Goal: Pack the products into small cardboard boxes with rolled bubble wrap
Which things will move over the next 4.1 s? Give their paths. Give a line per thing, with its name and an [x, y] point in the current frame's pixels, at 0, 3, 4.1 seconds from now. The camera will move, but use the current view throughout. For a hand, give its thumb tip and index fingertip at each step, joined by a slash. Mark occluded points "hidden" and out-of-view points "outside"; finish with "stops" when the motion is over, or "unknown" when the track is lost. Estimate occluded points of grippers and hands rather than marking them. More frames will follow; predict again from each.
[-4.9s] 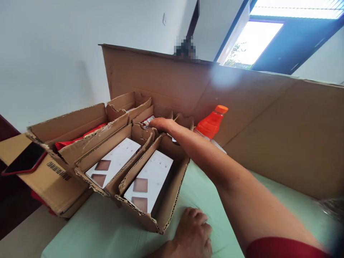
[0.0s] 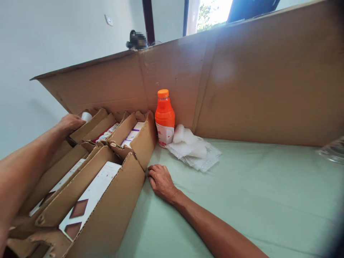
right hand: [150, 179]/[147, 180] [215, 136]/[204, 135] [210, 150]/[207, 141]

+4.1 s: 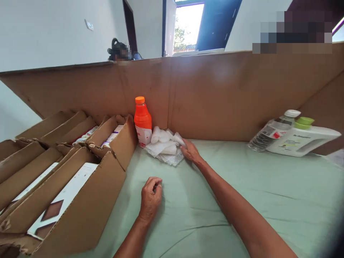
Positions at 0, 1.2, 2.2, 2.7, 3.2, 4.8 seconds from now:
cardboard box with white product carton: [73, 201] [107, 216] [198, 226] [205, 222] [212, 233] [190, 223]
left hand: [159, 185]/[163, 182] outside/[114, 223] outside/[155, 222] [143, 239]/[148, 213] [151, 207]/[151, 215] unknown
right hand: [181, 147]/[179, 140] [203, 199]/[198, 184] outside/[230, 243] [246, 251]/[227, 232] [233, 196]/[225, 188] outside/[246, 240]

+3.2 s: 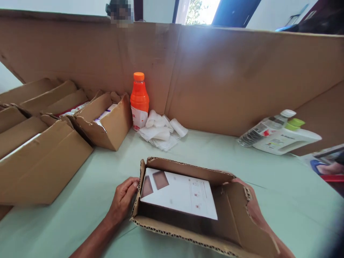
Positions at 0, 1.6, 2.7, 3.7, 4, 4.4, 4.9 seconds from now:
cardboard box with white product carton: [191, 208] [178, 205] [172, 157] stops
long bubble wrap strip: hidden hidden hidden outside outside [151, 246] [151, 246]
long bubble wrap strip: hidden [201, 172] [201, 172] [201, 172] [201, 172] [209, 193] hidden
right hand: [216, 181]/[210, 174] [233, 247]/[219, 215] [213, 188]/[204, 171] outside [212, 213]/[204, 204] [234, 228]/[226, 218] unknown

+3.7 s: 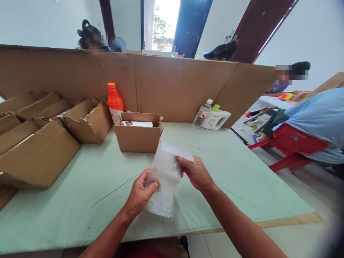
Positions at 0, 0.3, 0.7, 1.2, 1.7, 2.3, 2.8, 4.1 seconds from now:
long bubble wrap strip: [161, 188] [135, 188] [131, 182] [131, 182] [131, 182] [131, 182] [131, 182] [143, 199]
long bubble wrap strip: [167, 146] [167, 146] [167, 152] [188, 187] [176, 179] [170, 171] stops
left hand: [158, 181]/[157, 171] [128, 190]/[121, 181] [122, 186]/[117, 175] [162, 188]/[157, 160] [175, 208]/[169, 185] [155, 208]/[158, 193] [121, 181]/[122, 170] [132, 210]/[139, 203]
right hand: [178, 158]/[177, 162] [169, 162]/[166, 160] [177, 162]/[174, 160] [210, 173]/[207, 171] [187, 153]/[189, 152] [183, 160]/[181, 158] [175, 157]/[177, 151] [158, 176]/[148, 179]

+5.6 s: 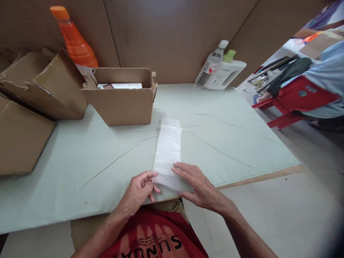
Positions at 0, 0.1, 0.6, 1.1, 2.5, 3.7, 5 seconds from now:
long bubble wrap strip: [168, 156] [168, 152] [170, 149] [169, 147] [167, 155] [161, 165] [156, 76]
long bubble wrap strip: [170, 123] [170, 123] [170, 123] [169, 137] [168, 149] [161, 165] [159, 79]
left hand: [156, 185]/[158, 176] [157, 180]/[159, 174] [157, 162]/[159, 164] [153, 170]/[162, 154] [157, 168]/[162, 155] [160, 171]/[150, 151] [127, 137]/[129, 130]
right hand: [182, 184]/[173, 170] [180, 176]/[174, 169] [184, 167]/[181, 159] [177, 167]/[171, 166] [175, 166]/[168, 161] [169, 167]/[164, 163] [163, 68]/[163, 70]

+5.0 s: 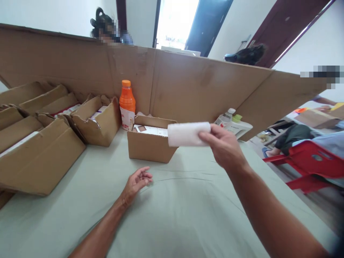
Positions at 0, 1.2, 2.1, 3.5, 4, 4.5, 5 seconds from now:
cardboard box with white product carton: [152, 141] [152, 141] [216, 174] [253, 146] stops
cardboard box with purple and white packs: [97, 120] [97, 120] [97, 120] [97, 120] [97, 120] [102, 121] [94, 183]
long bubble wrap strip: [188, 135] hidden [229, 176] hidden hidden hidden hidden
long bubble wrap strip: [188, 135] hidden [229, 176] hidden hidden hidden hidden
left hand: [149, 176]/[149, 168] [138, 169]/[135, 161] [173, 170]/[170, 161] [182, 206]/[189, 197] [132, 160]/[135, 150] [100, 123]/[98, 111] [49, 226]/[10, 218]
right hand: [198, 134]/[195, 132] [195, 135]/[191, 133] [222, 203]/[239, 180] [249, 169]/[258, 166] [155, 234]/[147, 219] [153, 234]/[146, 219] [157, 194]/[153, 178]

